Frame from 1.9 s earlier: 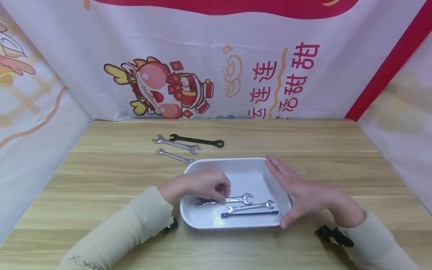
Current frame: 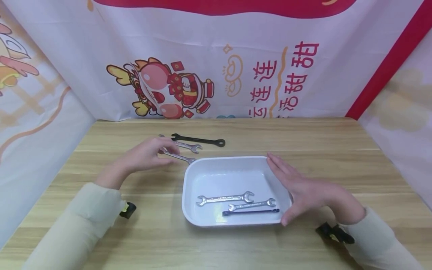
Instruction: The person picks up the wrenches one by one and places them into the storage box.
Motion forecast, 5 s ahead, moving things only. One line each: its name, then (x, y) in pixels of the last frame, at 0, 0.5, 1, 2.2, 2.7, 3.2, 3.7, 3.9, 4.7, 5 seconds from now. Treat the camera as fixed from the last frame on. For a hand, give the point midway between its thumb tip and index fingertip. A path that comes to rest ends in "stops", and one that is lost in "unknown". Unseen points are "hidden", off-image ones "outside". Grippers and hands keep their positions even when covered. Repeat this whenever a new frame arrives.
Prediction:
slim silver open-end wrench: (177, 156) (177, 156) (178, 156) (175, 158) (175, 159) (173, 162) (172, 164) (170, 164) (163, 161) (159, 159)
left hand: (175, 158) (177, 156) (182, 157) (176, 161) (176, 162) (176, 163) (173, 164) (171, 164) (166, 161) (163, 159)

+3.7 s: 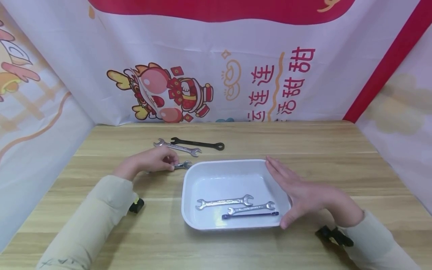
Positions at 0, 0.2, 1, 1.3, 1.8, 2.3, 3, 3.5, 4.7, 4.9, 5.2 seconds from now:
slim silver open-end wrench: (171, 167) (169, 167) (162, 164) (159, 163) (156, 160) (165, 162) (185, 161) (203, 167) (223, 186) (224, 188) (224, 191)
left hand: (173, 168) (171, 167) (166, 164) (163, 162) (162, 159) (171, 162) (190, 162) (207, 168) (225, 187) (226, 189) (226, 191)

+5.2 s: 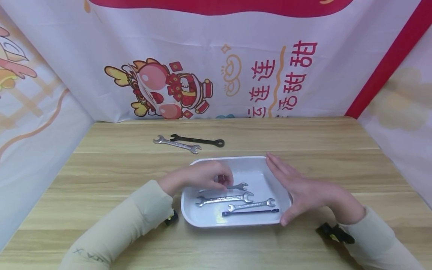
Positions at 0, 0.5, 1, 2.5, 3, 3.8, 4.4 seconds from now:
left hand: (226, 189) (224, 190) (223, 193) (213, 170) (194, 152) (175, 146) (180, 147)

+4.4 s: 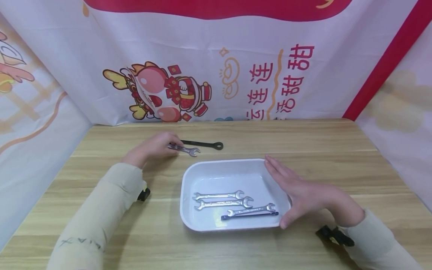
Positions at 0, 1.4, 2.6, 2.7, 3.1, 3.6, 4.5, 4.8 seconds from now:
large silver open-end wrench: (177, 148) (172, 159) (164, 168) (163, 167) (158, 165) (154, 165) (163, 166) (172, 166)
left hand: (178, 150) (173, 162) (169, 168) (168, 168) (164, 166) (161, 165) (172, 166) (181, 166)

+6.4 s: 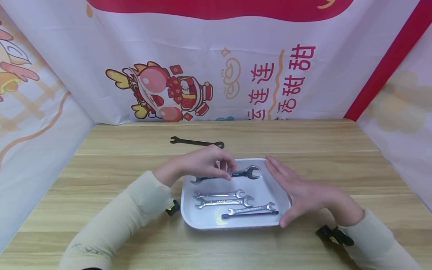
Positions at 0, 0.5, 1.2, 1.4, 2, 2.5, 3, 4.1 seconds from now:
large silver open-end wrench: (225, 175) (225, 181) (224, 187) stops
left hand: (230, 176) (229, 183) (229, 187) (230, 187) (231, 189) (230, 186) (223, 177) (196, 144)

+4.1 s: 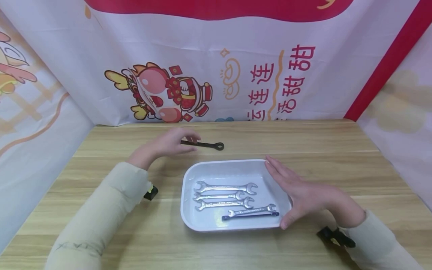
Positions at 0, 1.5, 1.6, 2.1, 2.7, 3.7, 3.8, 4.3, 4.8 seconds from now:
black combination wrench: (197, 144) (196, 147) (196, 147) (195, 151) (194, 154) (186, 149) (186, 148) (194, 147) (203, 147)
left hand: (196, 145) (193, 146) (193, 148) (191, 153) (189, 156) (182, 150) (183, 150) (190, 149) (198, 149)

